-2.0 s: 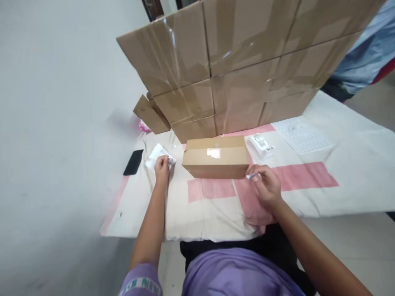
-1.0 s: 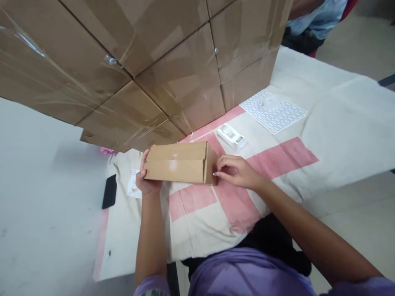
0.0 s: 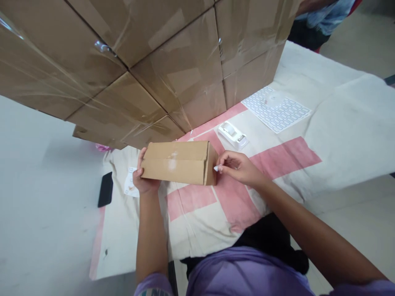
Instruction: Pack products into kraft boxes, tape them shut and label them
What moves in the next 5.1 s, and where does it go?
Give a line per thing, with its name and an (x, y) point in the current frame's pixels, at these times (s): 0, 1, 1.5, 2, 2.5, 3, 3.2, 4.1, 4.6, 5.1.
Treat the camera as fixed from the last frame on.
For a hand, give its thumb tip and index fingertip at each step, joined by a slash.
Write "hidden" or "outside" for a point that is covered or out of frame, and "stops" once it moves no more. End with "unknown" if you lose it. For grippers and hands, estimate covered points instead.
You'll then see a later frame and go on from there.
kraft cardboard box: (179, 163) (179, 162) (180, 162) (180, 161) (180, 162) (180, 162) (179, 162) (177, 160) (176, 161) (165, 165)
right hand: (216, 168)/(221, 168) (216, 170)/(218, 172) (215, 170)/(218, 169) (214, 169)/(218, 168) (215, 168)/(217, 167) (215, 167)/(216, 168) (215, 167)/(216, 168) (216, 169)/(216, 167) (213, 167)/(216, 169) (221, 175)/(228, 142)

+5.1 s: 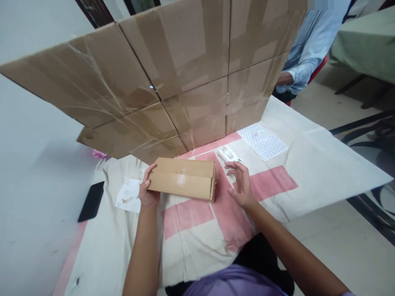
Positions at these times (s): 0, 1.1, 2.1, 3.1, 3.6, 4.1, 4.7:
kraft cardboard box: (183, 178) hidden (282, 98) stops
kraft cardboard box: hidden hidden (92, 138) (65, 140) (133, 157) (217, 177) (196, 184)
pink wet wipes pack: (99, 154) (99, 154) (99, 154) (81, 158) (142, 193) (219, 235) (223, 254)
left hand: (149, 180)/(154, 166) (171, 185)/(177, 177) (101, 170)/(99, 165) (73, 163)/(81, 165) unknown

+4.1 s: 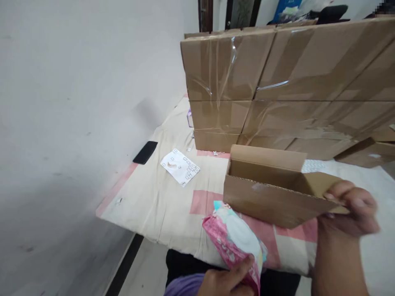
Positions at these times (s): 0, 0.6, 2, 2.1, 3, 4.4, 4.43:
kraft cardboard box: (275, 189) (249, 184) (244, 192) (244, 192) (236, 188) (231, 184) (231, 184)
pink wet wipes pack: (236, 243) (244, 262) (249, 196) (233, 185) stops
left hand: outside (232, 282)/(259, 245) (244, 206)/(256, 188) (249, 196)/(255, 172) (207, 181)/(204, 156) (297, 202)/(288, 173) (296, 201)/(287, 173)
right hand: (347, 198)/(341, 205) (294, 193)/(295, 184) (301, 205)/(325, 190) (306, 210)/(316, 189) (265, 194)/(284, 168) (301, 175)/(286, 182) (299, 174)/(286, 182)

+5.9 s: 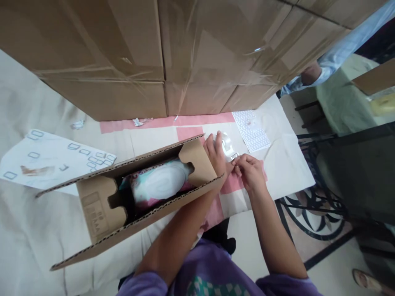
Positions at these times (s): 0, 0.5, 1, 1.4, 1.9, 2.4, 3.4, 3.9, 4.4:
kraft cardboard box: (139, 197) (139, 197) (139, 197) (139, 197) (139, 197) (139, 197) (162, 180) (161, 177) (163, 175)
strip of clear tape: hidden hidden (234, 163) (235, 176) (208, 244) (130, 293) (142, 194) (147, 190) (147, 178)
left hand: (230, 155)/(219, 133) (229, 154)/(219, 133) (231, 159)/(221, 135) (234, 181)/(233, 167) (208, 245)/(207, 248) outside (138, 202)/(125, 205) (147, 189)/(140, 183) (122, 163)/(121, 153)
right hand: (235, 160)/(243, 168) (233, 160)/(241, 168) (239, 169)/(238, 170) (243, 177)/(243, 173) (211, 247)/(207, 246) (222, 256)/(227, 246) (164, 194)/(156, 166) (165, 191)/(156, 166) (166, 191)/(157, 165)

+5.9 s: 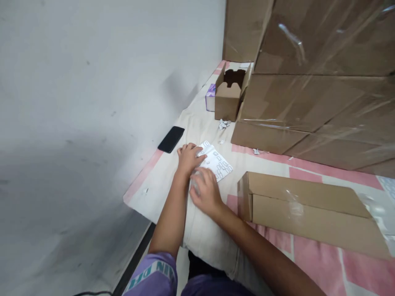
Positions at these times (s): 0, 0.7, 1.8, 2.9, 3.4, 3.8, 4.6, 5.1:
mostly used label sheet: (214, 162) (206, 158) (204, 157) (201, 156) (200, 155) (200, 155) (199, 157) (203, 157)
left hand: (206, 156)/(203, 151) (199, 150)/(202, 149) (194, 150)/(197, 150) (186, 146)/(188, 142) (194, 148)/(188, 141) (188, 146)/(188, 142) (180, 143)/(183, 144) (203, 150)/(197, 150)
right hand: (194, 188)/(190, 180) (206, 168)/(209, 156) (204, 171)/(205, 163) (202, 172)/(202, 162) (202, 172)/(202, 162) (202, 172)/(202, 161) (202, 173)/(202, 162) (206, 164)/(208, 151)

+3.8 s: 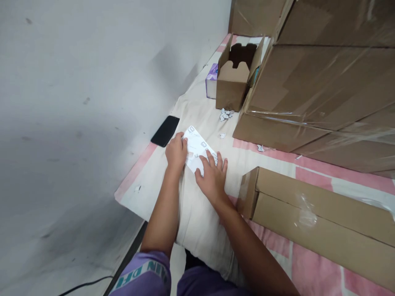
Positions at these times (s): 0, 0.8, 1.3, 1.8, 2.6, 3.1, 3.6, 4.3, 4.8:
kraft cardboard box: (318, 220) (318, 220) (318, 220) (318, 220) (318, 220) (311, 227) (296, 197) stops
mostly used label sheet: (199, 150) (197, 152) (201, 154) (200, 159) (200, 159) (200, 159) (200, 159) hidden hidden
small white label sticker: hidden hidden (198, 153) (207, 198) outside outside (380, 257) (368, 246) (364, 243)
left hand: (185, 139)/(184, 134) (175, 136)/(179, 137) (201, 147)/(194, 147) (208, 194)/(196, 183) outside/(230, 284) (324, 259)/(329, 253) (302, 203)/(303, 199) (310, 205)/(293, 194) (312, 207)/(295, 194)
right hand: (200, 169)/(200, 157) (199, 170)/(200, 158) (205, 163)/(207, 148) (207, 205)/(206, 197) outside outside (379, 262)/(378, 250) (366, 254)/(369, 247) (362, 251)/(366, 245)

